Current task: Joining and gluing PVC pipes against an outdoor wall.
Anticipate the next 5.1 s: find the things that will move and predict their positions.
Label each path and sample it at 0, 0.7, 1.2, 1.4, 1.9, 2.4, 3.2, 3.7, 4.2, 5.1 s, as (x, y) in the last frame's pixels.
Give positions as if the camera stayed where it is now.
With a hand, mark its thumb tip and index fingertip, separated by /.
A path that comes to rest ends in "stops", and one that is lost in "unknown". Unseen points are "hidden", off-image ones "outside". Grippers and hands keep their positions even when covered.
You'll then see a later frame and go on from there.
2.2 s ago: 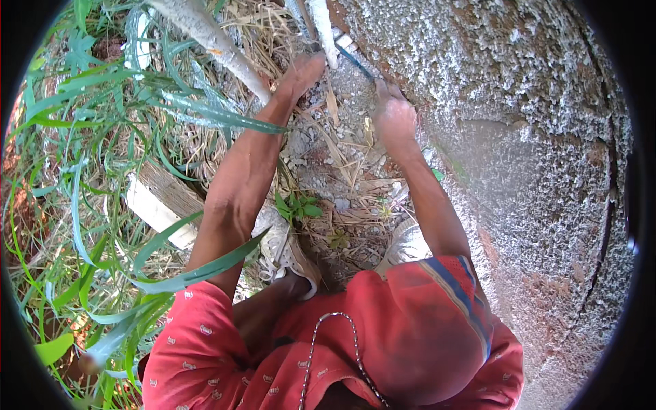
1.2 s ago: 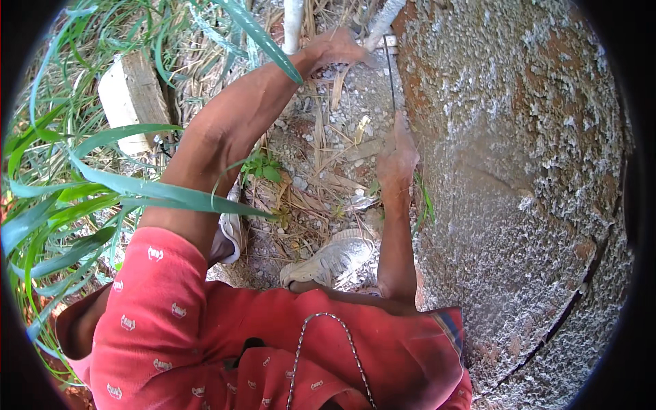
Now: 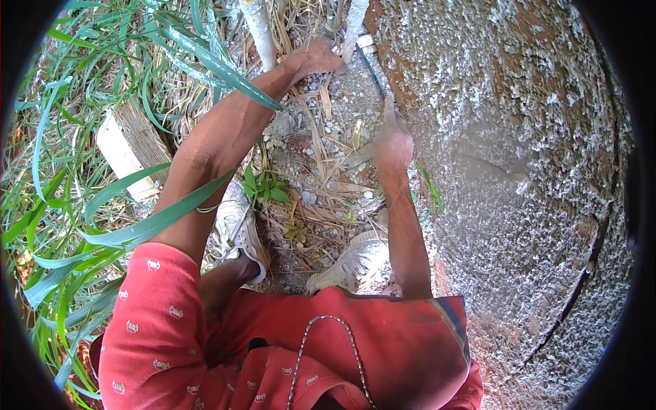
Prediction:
blue hacksaw blade with orange ends: (375, 80) (382, 82) (384, 85) (377, 82) (361, 69) (387, 75) hidden hidden (382, 103) (382, 103)
left hand: (332, 70)/(334, 43) (354, 62)/(353, 61) (360, 68)/(364, 56) (348, 76)/(361, 56) (321, 67)/(329, 41) (351, 64)/(351, 62) (326, 61)/(322, 50) (337, 65)/(332, 64) (302, 57)/(305, 58) (328, 102)/(316, 94)
right hand: (389, 130)/(391, 100) (389, 130)/(395, 99) (391, 135)/(395, 104) (384, 129)/(387, 94) (373, 115)/(375, 83) (388, 118)/(396, 90) (367, 57)/(366, 51) (350, 68)/(345, 67) (328, 56)/(330, 62) (334, 64)/(335, 64)

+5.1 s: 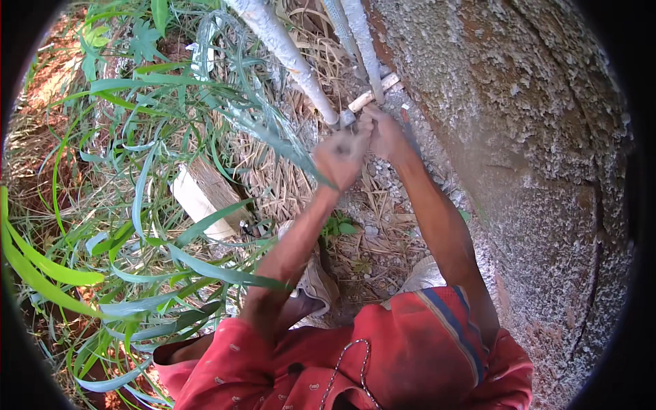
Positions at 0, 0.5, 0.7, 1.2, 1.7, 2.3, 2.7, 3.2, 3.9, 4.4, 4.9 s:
blue hacksaw blade with orange ends: (411, 135) (411, 135) (411, 135) (411, 135) (411, 135) (411, 135) (405, 146) (414, 151) (426, 155) (417, 140) (408, 125)
left hand: (366, 143)/(355, 138) (343, 116)/(331, 118) (337, 119)/(327, 120) (340, 126)/(327, 123) (340, 130)/(329, 127) (361, 94)/(355, 89) (364, 100)/(360, 96) (364, 96)/(354, 94) (391, 97)/(359, 99) (384, 98)/(361, 102) (384, 99)/(360, 98)
right hand: (365, 106)/(366, 106) (359, 108)/(364, 108) (357, 107)/(361, 107) (358, 107)/(361, 108) (358, 108)/(361, 108) (359, 104)/(355, 104) (391, 171)/(397, 156) (435, 196)/(435, 179) (437, 199)/(441, 177) (437, 184)/(436, 162) (430, 163)/(423, 136)

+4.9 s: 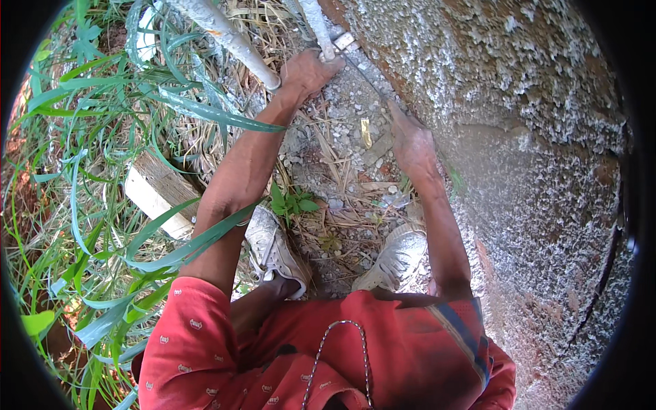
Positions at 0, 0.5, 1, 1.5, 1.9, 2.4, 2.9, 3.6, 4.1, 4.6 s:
blue hacksaw blade with orange ends: (373, 87) (364, 73) (391, 88) (375, 84) (391, 128) (402, 120) (375, 84) (372, 76) (372, 81) (372, 75)
left hand: (345, 63)/(319, 63) (345, 64)/(317, 59) (343, 71)/(319, 69) (330, 64)/(328, 64) (327, 68)/(324, 57) (322, 67)/(317, 55) (324, 68)/(316, 60) (328, 66)/(319, 51) (349, 67)/(323, 62) (347, 65)/(318, 62)
right hand: (399, 128)/(390, 99) (389, 115)/(380, 84) (393, 132)/(393, 98) (395, 127)/(389, 105) (402, 176)/(401, 155) (416, 172)/(416, 151) (399, 124)/(392, 102) (397, 119)/(392, 95) (390, 129)/(385, 100) (387, 122)/(386, 93)

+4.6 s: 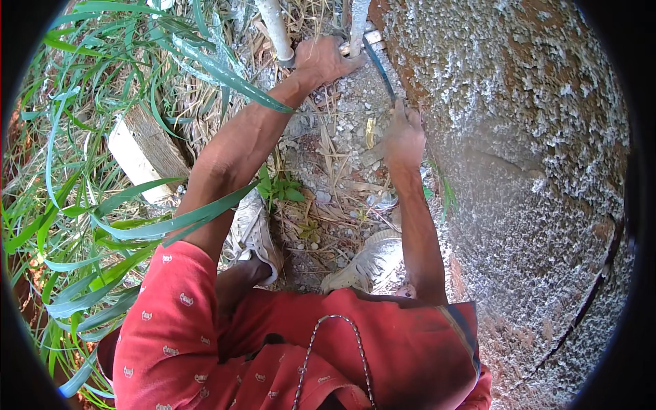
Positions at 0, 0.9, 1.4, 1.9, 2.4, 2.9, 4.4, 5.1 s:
blue hacksaw blade with orange ends: (384, 78) (381, 80) (391, 85) (395, 83) (387, 77) (371, 66) (373, 57) (371, 59)
right hand: (389, 127)/(395, 99) (389, 121)/(392, 95) (400, 139)/(403, 108) (411, 131)/(410, 109) (400, 124)/(403, 88) (380, 93)/(375, 71) (372, 82)/(374, 59) (376, 83)/(377, 62)

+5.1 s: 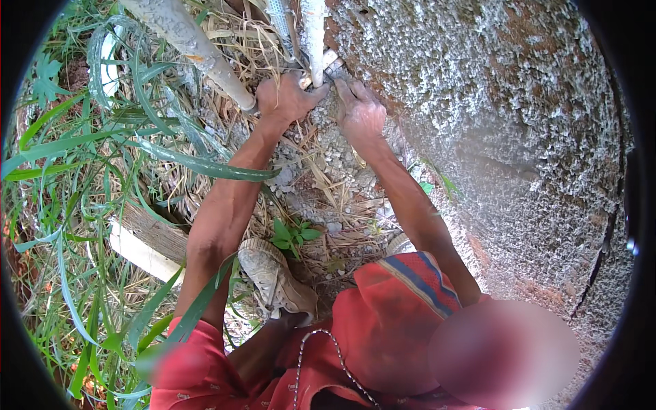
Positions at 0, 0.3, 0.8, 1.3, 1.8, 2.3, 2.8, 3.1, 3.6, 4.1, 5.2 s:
blue hacksaw blade with orange ends: (333, 79) (334, 82) (335, 85) (334, 78) (327, 76) (331, 79) (331, 74) (334, 80) (382, 164) (377, 156) (379, 166)
left hand: (329, 89)/(299, 85) (325, 91)/(295, 90) (328, 91)/(296, 91) (328, 92)/(294, 88) (326, 91)/(295, 89) (327, 94)/(293, 86) (328, 94)/(295, 90) (325, 92)/(291, 91) (309, 91)/(297, 81) (297, 81)/(291, 76) (296, 102)/(290, 70)
right hand: (346, 101)/(340, 80) (344, 103)/(338, 81) (348, 110)/(343, 90) (346, 100)/(340, 80) (334, 104)/(331, 82) (348, 109)/(345, 86) (345, 98)/(339, 80) (352, 105)/(346, 83) (398, 198)/(396, 189) (389, 183)/(387, 172) (393, 202)/(396, 183)

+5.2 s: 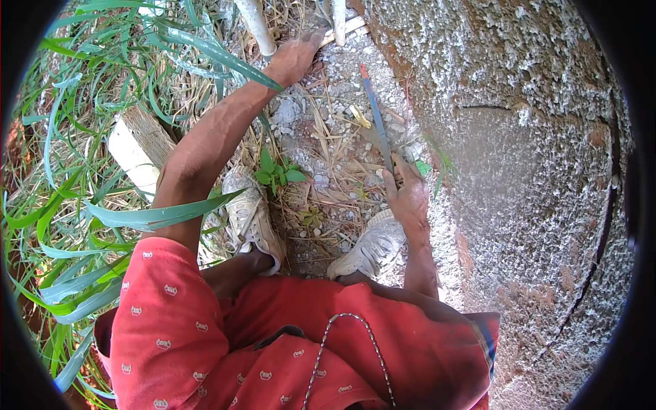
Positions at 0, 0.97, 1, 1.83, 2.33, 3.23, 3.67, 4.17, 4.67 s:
blue hacksaw blade with orange ends: (382, 135) (378, 130) (379, 130) (379, 134) (423, 163) stops
PVC glue can with orange and purple label: hidden hidden hidden hidden hidden (433, 278) (430, 279) (442, 273) (403, 224)
left hand: (319, 58)/(321, 28) (328, 39)/(318, 40) (328, 39)/(317, 40) (330, 49)/(322, 42) (331, 39)/(324, 30) (366, 121)/(363, 106) (402, 272)/(426, 248) (407, 294)/(436, 246) (385, 242)/(422, 197)
right hand: (388, 173)/(396, 156) (386, 170)/(395, 156) (386, 170)/(395, 156) (387, 172)/(395, 159) (429, 238)/(437, 229) (428, 276)/(450, 271) (421, 278)/(449, 272) (427, 283)/(444, 281) (396, 242)/(423, 229)

